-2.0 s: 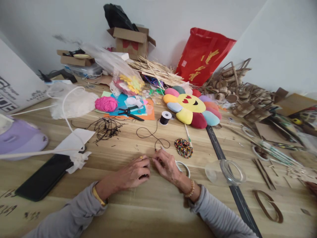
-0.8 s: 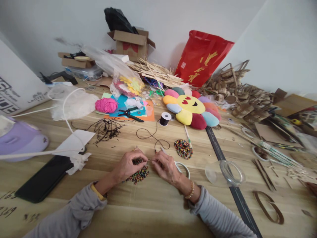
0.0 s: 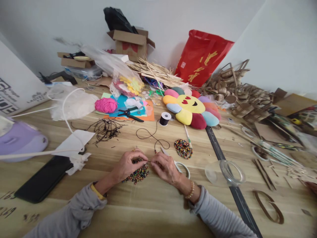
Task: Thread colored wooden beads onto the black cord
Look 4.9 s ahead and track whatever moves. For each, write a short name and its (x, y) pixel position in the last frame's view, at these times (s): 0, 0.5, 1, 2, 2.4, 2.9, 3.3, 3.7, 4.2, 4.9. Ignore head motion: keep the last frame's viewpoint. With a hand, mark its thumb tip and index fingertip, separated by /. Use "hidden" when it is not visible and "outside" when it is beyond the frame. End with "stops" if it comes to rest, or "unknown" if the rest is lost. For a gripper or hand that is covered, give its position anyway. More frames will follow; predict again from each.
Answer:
left hand: (146, 161)/(147, 162) (146, 161)/(148, 162) (146, 162)/(149, 163) (148, 164)/(149, 165) (149, 162)/(148, 162) (146, 159)/(143, 161) (145, 158)/(141, 160) (143, 158)/(141, 160) (147, 158)/(146, 160) (147, 160)/(147, 164)
right hand: (153, 163)/(151, 165) (152, 164)/(150, 165) (152, 164)/(150, 166) (152, 164)/(150, 166) (150, 165)/(150, 164) (147, 162)/(146, 161) (150, 165)/(150, 157) (145, 160)/(144, 160) (152, 154)/(153, 156) (152, 153)/(151, 155)

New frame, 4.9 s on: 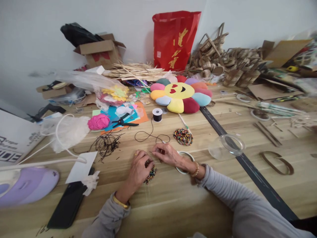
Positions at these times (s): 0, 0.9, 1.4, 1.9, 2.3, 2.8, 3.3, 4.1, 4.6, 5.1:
left hand: (152, 160)/(153, 163) (147, 161)/(146, 159) (147, 162)/(146, 159) (148, 162)/(147, 160) (148, 163)/(148, 161) (149, 162)/(146, 163) (149, 162)/(146, 163) (149, 161)/(148, 164) (144, 158)/(144, 163) (147, 161)/(147, 163)
right hand: (153, 153)/(154, 155) (151, 160)/(150, 160) (151, 160)/(150, 160) (150, 160)/(150, 161) (150, 162)/(150, 163) (150, 164)/(148, 164) (150, 163)/(150, 164) (150, 163)/(150, 163) (154, 159)/(153, 158) (150, 164)/(148, 163)

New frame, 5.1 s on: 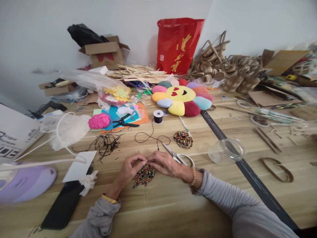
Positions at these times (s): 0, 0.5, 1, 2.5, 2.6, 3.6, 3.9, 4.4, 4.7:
right hand: (150, 166)/(147, 164) (151, 162)/(149, 163) (151, 161)/(150, 162) (155, 153)/(155, 154) (154, 155)/(154, 157) (153, 157)/(152, 160) (153, 158)/(152, 160) stops

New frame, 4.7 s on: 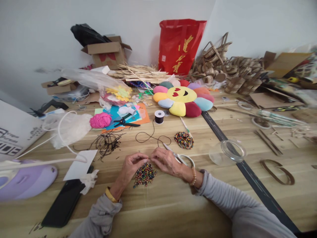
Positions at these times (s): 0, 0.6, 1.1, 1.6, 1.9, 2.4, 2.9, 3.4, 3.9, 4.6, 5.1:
left hand: (148, 161)/(148, 160) (149, 162)/(147, 162) (150, 162)/(148, 164) (146, 158)/(145, 160) (148, 159)/(146, 161) (148, 160)/(148, 163) (150, 162)/(151, 161) (152, 164)/(153, 168) (153, 165)/(153, 168) (150, 161)/(151, 165) (147, 160)/(147, 159)
right hand: (152, 159)/(152, 161) (152, 160)/(151, 162) (151, 163)/(150, 164) (155, 158)/(156, 160) (152, 162)/(151, 160) (150, 161)/(151, 162) (154, 155)/(155, 156) (154, 154)/(156, 155) (153, 155)/(155, 158) (152, 157)/(154, 159) (153, 158)/(154, 161)

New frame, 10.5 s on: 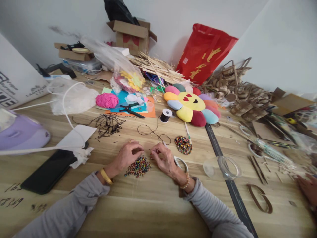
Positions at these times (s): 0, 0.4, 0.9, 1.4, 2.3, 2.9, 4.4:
right hand: (153, 151)/(152, 155) (152, 152)/(151, 155) (151, 153)/(150, 155) (151, 154)/(149, 157) (148, 157)/(149, 157) (148, 157)/(147, 158) (152, 152)/(152, 154)

